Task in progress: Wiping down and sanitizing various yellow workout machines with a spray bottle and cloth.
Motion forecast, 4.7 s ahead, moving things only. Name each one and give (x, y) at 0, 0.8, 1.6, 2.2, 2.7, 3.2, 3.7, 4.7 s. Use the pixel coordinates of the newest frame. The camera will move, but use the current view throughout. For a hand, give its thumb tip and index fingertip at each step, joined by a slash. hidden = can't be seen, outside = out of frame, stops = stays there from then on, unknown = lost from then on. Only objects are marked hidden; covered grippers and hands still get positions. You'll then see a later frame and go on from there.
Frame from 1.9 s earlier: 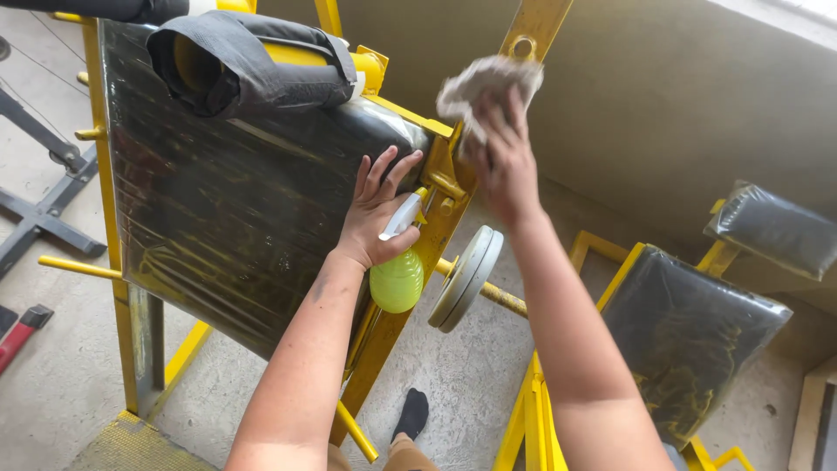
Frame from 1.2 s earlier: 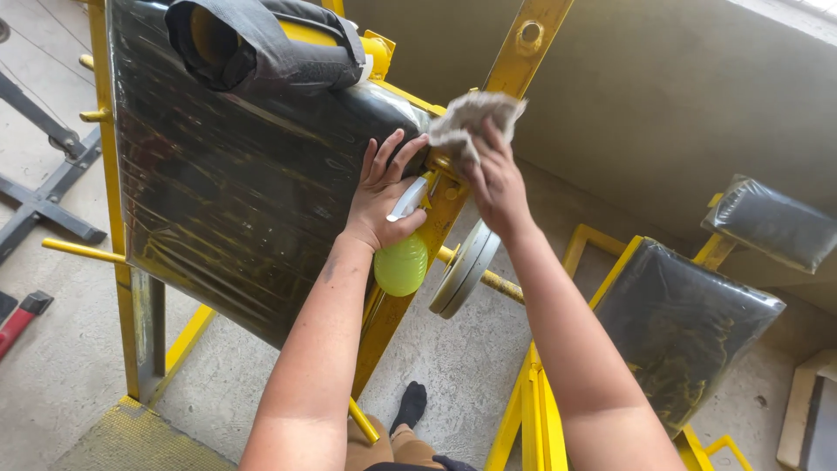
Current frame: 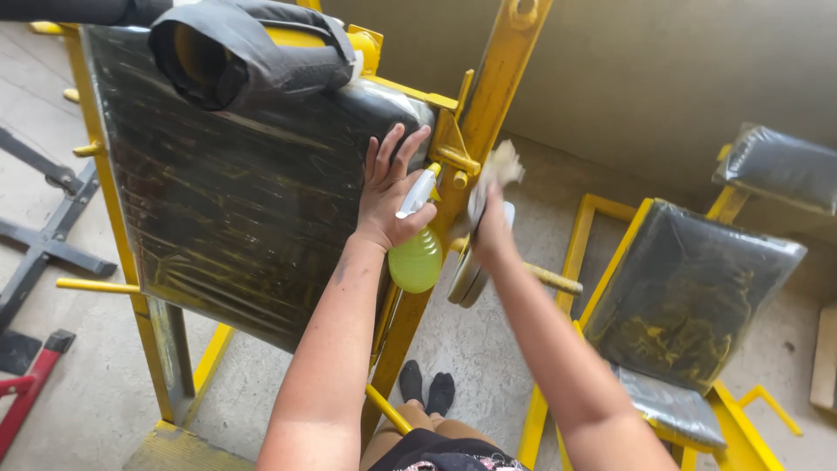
green spray bottle with white trigger head: (416, 241) (408, 258) outside (420, 445) (464, 345) (481, 321) (482, 321) (487, 263)
grey-white cleaning cloth: (496, 177) (419, 322) (429, 377) (435, 366) (533, 269) (499, 260) (496, 248) (541, 225)
left hand: (428, 211)/(430, 195) (422, 229)/(420, 219) (432, 463)/(412, 437) (425, 441)/(409, 417) (472, 348)/(463, 321) (488, 326)/(484, 297) (488, 328)/(490, 302) (496, 238)/(491, 221)
right hand: (493, 186)/(470, 181) (426, 287)/(404, 288) (421, 343)/(397, 359) (423, 341)/(407, 349) (544, 269)/(521, 266) (495, 281)/(500, 249) (497, 269)/(509, 254) (557, 231)/(539, 223)

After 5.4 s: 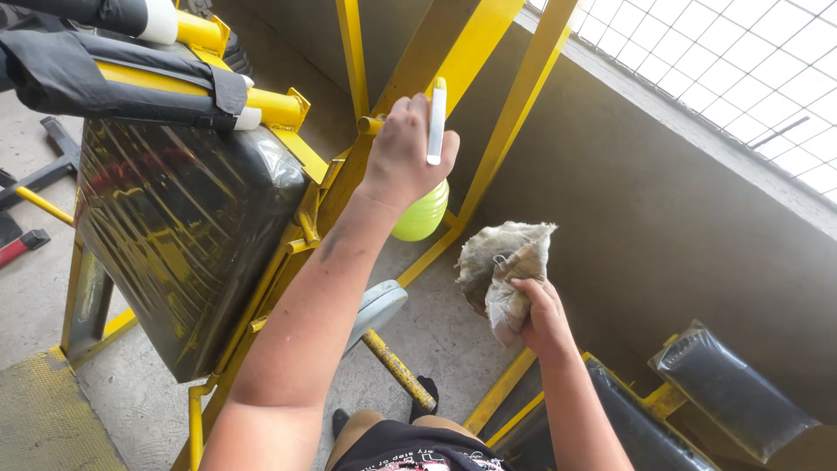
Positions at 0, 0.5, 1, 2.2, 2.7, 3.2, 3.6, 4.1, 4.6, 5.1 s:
green spray bottle with white trigger head: (424, 183) (410, 211) (404, 203) (409, 219) (397, 207) (390, 204) (390, 198) (422, 153) (488, 81) (492, 137)
grey-white cleaning cloth: (505, 268) (430, 84) hidden outside (452, 33) outside (376, 27) outside outside (470, 48)
left hand: (445, 129)/(430, 118) (423, 173)/(411, 136) (415, 174)/(420, 160) (399, 176)/(396, 169) (387, 170)/(385, 159) (391, 167)/(382, 156) (389, 154)/(373, 124) (424, 118)/(408, 97) (491, 58)/(470, 44) (496, 118)/(484, 111)
right hand: (520, 280)/(512, 265) (437, 129)/(443, 78) unknown

